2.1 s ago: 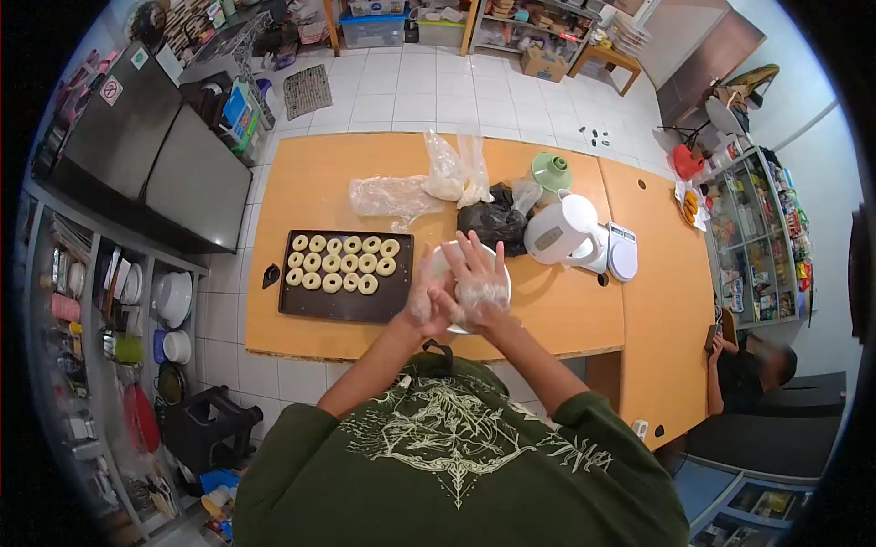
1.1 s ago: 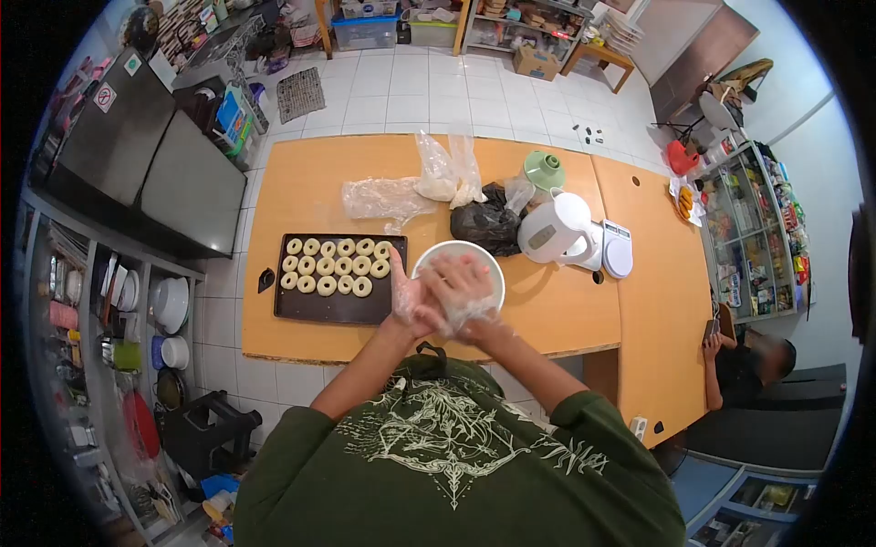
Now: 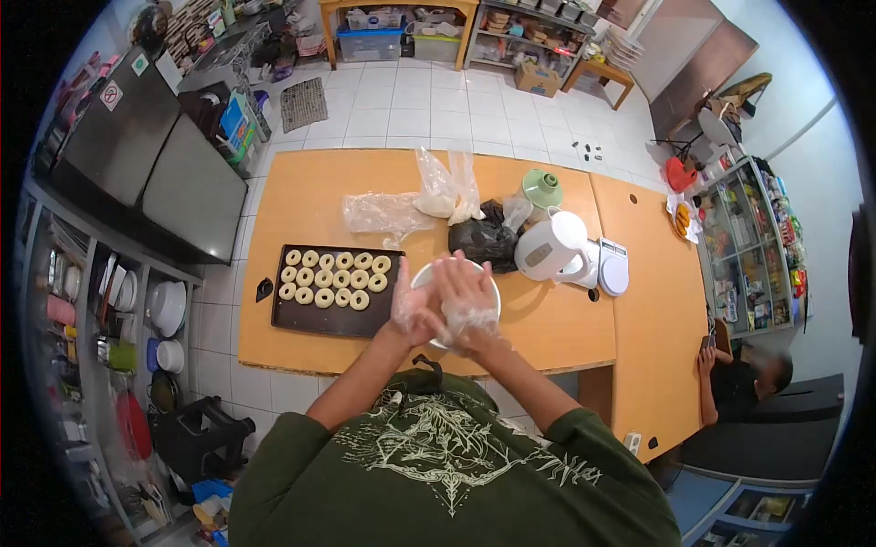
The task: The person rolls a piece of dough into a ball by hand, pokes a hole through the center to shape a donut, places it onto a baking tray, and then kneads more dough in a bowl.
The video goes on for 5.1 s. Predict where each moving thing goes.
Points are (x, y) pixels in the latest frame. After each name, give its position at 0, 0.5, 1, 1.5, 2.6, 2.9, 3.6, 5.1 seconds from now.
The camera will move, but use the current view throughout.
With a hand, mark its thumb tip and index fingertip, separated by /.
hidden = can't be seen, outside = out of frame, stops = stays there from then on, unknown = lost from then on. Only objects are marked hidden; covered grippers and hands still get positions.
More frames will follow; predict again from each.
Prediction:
left hand: (401, 261)/(473, 270) (400, 272)/(478, 253) (425, 250)/(487, 246) (410, 252)/(480, 259) (406, 258)/(476, 267) (415, 270)/(485, 277) (429, 270)/(491, 284) (402, 266)/(479, 279)
right hand: (412, 319)/(430, 265) (396, 313)/(420, 247) (408, 295)/(418, 234) (409, 325)/(414, 270) (406, 326)/(404, 285) (409, 309)/(414, 276) (442, 298)/(442, 264) (430, 320)/(436, 278)

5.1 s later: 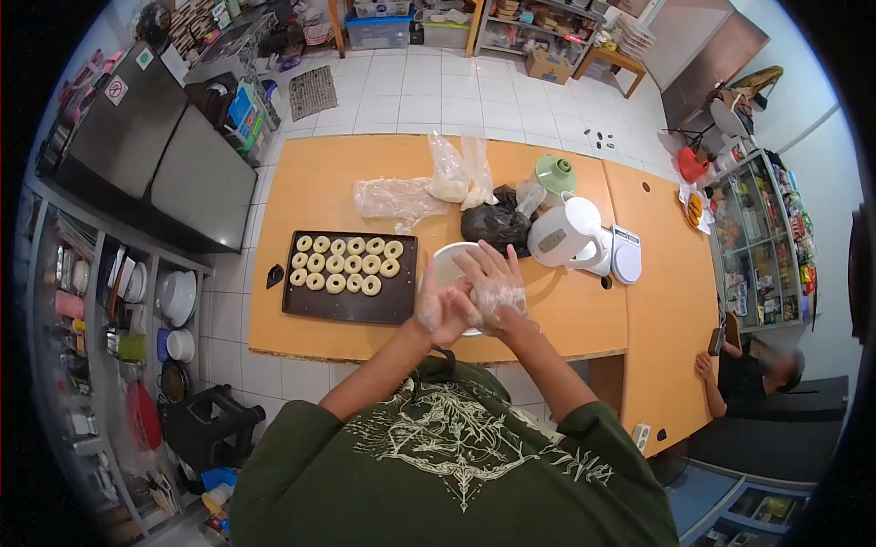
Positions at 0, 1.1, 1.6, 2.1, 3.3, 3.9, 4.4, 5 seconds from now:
small pale dough ball: (463, 286) hidden hidden hidden (486, 270) hidden hidden (454, 277)
left hand: (416, 249)/(493, 264) (470, 253)/(494, 226) (508, 314)/(497, 248) (508, 296)/(498, 269) (496, 279)/(492, 247) (512, 295)/(502, 248) (502, 314)/(491, 260) (469, 274)/(461, 248)
right hand: (444, 305)/(450, 262) (503, 233)/(488, 213) (506, 235)/(451, 229) (502, 253)/(435, 251) (514, 254)/(468, 243) (508, 266)/(465, 237) (514, 236)/(455, 240) (499, 250)/(434, 256)

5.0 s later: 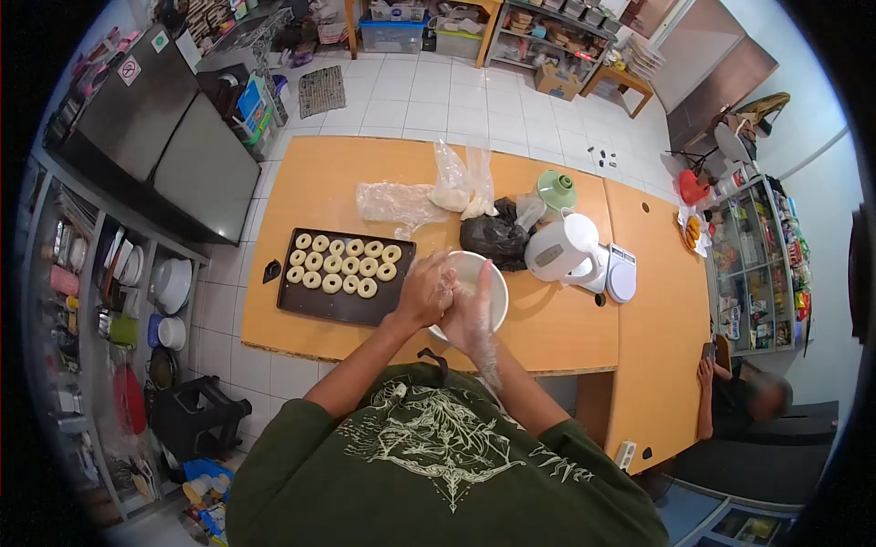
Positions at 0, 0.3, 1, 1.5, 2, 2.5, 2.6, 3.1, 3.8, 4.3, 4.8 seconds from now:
left hand: (466, 283)/(460, 257) (469, 286)/(462, 257) (421, 254)/(490, 255) (411, 260)/(485, 265) (396, 242)/(469, 242) (398, 250)/(468, 252) (396, 253)/(463, 258) (393, 249)/(459, 251) (382, 306)/(403, 261) (386, 245)/(460, 238) (374, 254)/(458, 244)
right hand: (497, 261)/(433, 262) (478, 256)/(441, 252) (401, 319)/(404, 271) (394, 333)/(395, 285) (393, 332)/(395, 276) (404, 323)/(411, 273) (421, 313)/(425, 265) (404, 308)/(416, 248) (396, 325)/(395, 283) (403, 333)/(405, 283) (410, 330)/(408, 286)

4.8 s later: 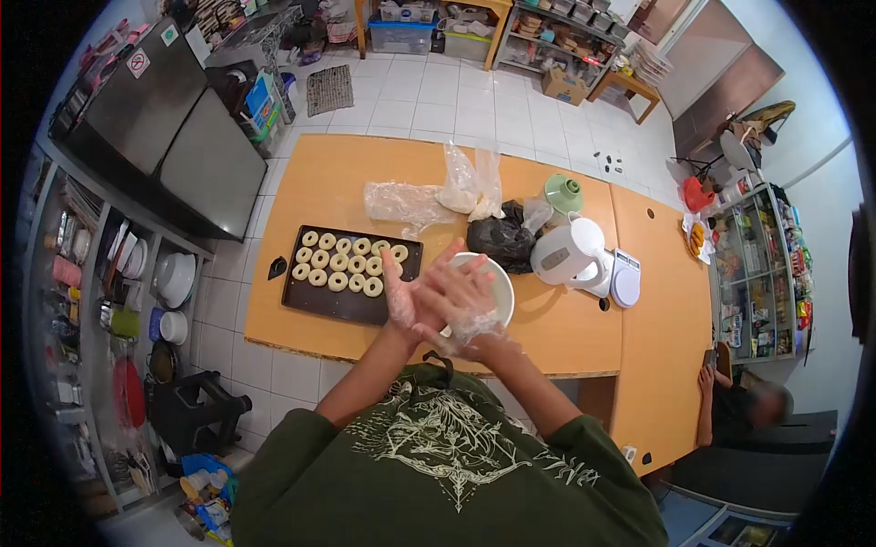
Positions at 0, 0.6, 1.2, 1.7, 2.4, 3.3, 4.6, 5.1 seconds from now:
left hand: (384, 252)/(468, 244) (408, 248)/(461, 233) (483, 273)/(474, 227) (505, 299)/(502, 249) (476, 266)/(477, 223) (443, 267)/(480, 256) (416, 253)/(492, 256) (420, 256)/(491, 259)
right hand: (419, 328)/(418, 285) (452, 269)/(458, 230) (480, 264)/(463, 237) (520, 235)/(496, 210) (483, 267)/(478, 232) (450, 273)/(465, 234) (426, 310)/(436, 270) (453, 307)/(459, 277)

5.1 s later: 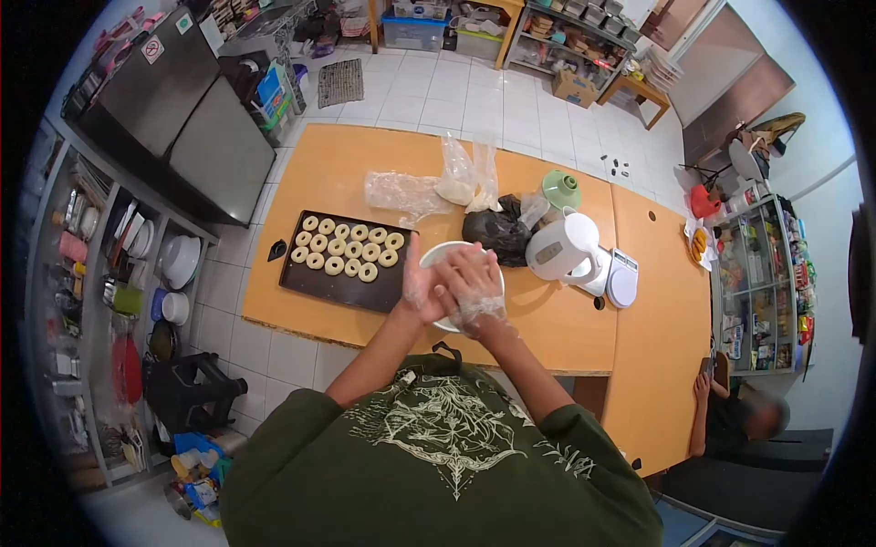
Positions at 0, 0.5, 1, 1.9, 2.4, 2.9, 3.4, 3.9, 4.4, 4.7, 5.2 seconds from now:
small pale dough ball: hidden (461, 295) (456, 291) hidden hidden hidden hidden hidden (430, 269) hidden hidden
left hand: (407, 239)/(477, 245) (416, 248)/(484, 257) (412, 254)/(476, 252) (422, 259)/(480, 262) (433, 247)/(479, 247) (410, 256)/(475, 244) (408, 229)/(478, 238) (402, 230)/(468, 230) (397, 228)/(460, 228) (397, 227)/(445, 230) (395, 240)/(452, 245)
right hand: (437, 289)/(444, 260) (442, 300)/(447, 270) (431, 294)/(443, 260) (423, 292)/(433, 260) (437, 272)/(439, 246) (417, 297)/(421, 263) (424, 295)/(429, 258) (417, 284)/(424, 251) (444, 243)/(440, 225) (412, 276)/(411, 249) (416, 268)/(425, 232)

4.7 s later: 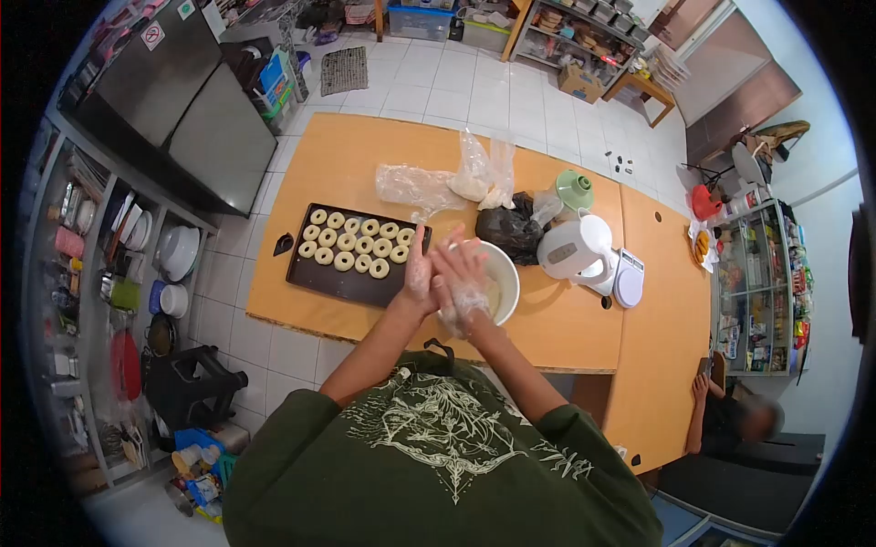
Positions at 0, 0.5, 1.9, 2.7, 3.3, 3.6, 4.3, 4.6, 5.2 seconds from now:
left hand: (421, 228)/(468, 231) (420, 242)/(476, 248) (442, 248)/(505, 270) (416, 249)/(494, 263) (416, 236)/(473, 241) (412, 235)/(466, 239) (402, 215)/(466, 217) (411, 223)/(471, 223) (414, 228)/(472, 230)
right hand: (435, 278)/(434, 251) (439, 270)/(449, 234) (446, 283)/(456, 274) (411, 291)/(423, 249) (437, 278)/(440, 254) (438, 280)/(444, 253) (433, 303)/(441, 262) (423, 311)/(438, 268) unknown

